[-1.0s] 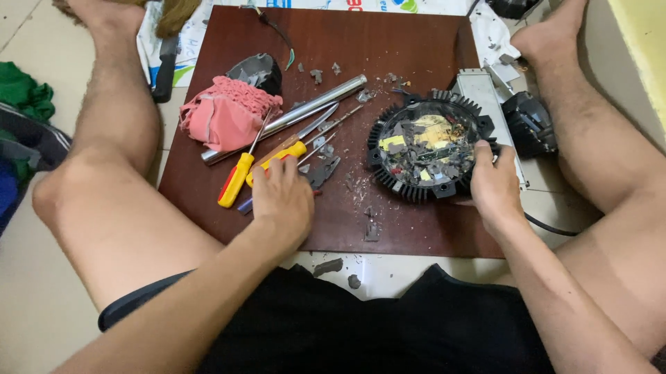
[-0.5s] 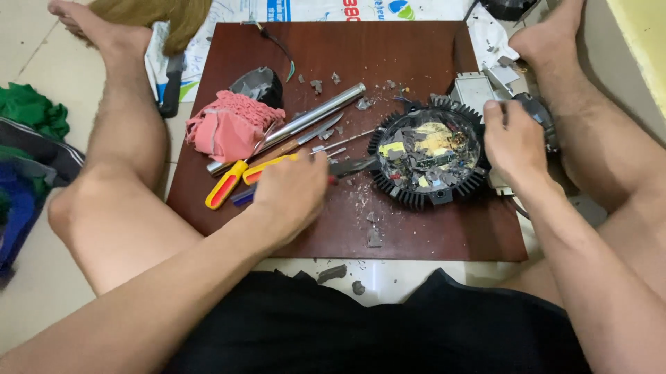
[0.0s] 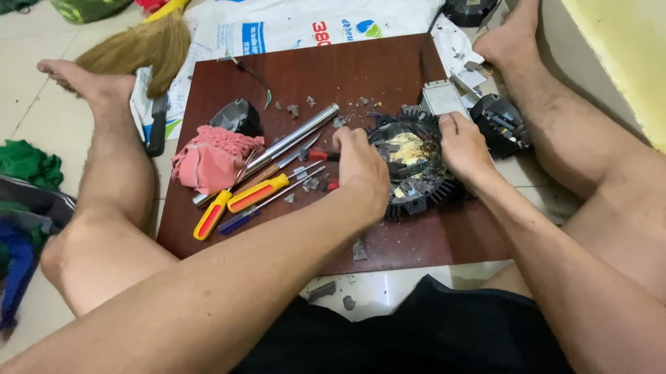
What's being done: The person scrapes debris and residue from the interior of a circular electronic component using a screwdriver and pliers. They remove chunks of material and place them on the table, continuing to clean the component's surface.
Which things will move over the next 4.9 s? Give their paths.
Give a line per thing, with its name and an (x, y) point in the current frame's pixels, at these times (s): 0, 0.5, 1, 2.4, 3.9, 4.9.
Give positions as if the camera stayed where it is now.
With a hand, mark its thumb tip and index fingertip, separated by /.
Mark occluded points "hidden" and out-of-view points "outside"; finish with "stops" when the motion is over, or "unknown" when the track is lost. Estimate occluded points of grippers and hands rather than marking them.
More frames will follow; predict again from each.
round black finned electronic component: (412, 161) (408, 171) (401, 186) (405, 178) (397, 162) (368, 64)
red and black pliers: (331, 166) (329, 177) (343, 178) (338, 188) (291, 175) (287, 213)
left hand: (371, 181)/(363, 169) (382, 200)/(368, 183) (355, 178)/(349, 169) (378, 204)/(363, 183) (294, 188)/(278, 189) (291, 223)/(270, 213)
right hand: (443, 116)/(440, 115) (441, 121)/(438, 122) (440, 141)/(442, 151) (436, 149)/(448, 147) (429, 127)/(445, 121) (387, 95)/(382, 46)

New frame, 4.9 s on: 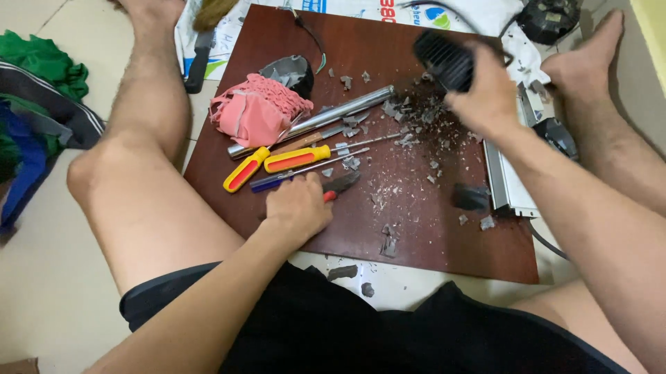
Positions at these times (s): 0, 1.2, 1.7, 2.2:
round black finned electronic component: (450, 62) (492, 224) (510, 219) (510, 219)
red and black pliers: (329, 192) (310, 196) stops
short yellow and red screwdriver: (251, 165) hidden (271, 142) (240, 142)
long yellow and red screwdriver: (305, 157) (314, 153) (310, 146) (274, 134)
shiny metal tube: (315, 119) (328, 126) (336, 121) (302, 111)
wooden-handled knife: (318, 135) (333, 135) (333, 139) (312, 133)
pink cloth: (257, 110) (241, 108) (238, 123) (214, 130)
small black housing with gray filling: (288, 76) (280, 85) (278, 86) (281, 81)
left hand: (328, 203)/(309, 188) (297, 177)/(277, 136) (299, 168)/(278, 147) (277, 159)/(256, 139)
right hand: (460, 99)/(470, 47) (540, 227)/(558, 223) (444, 168)/(444, 149) (348, 188)/(347, 174)

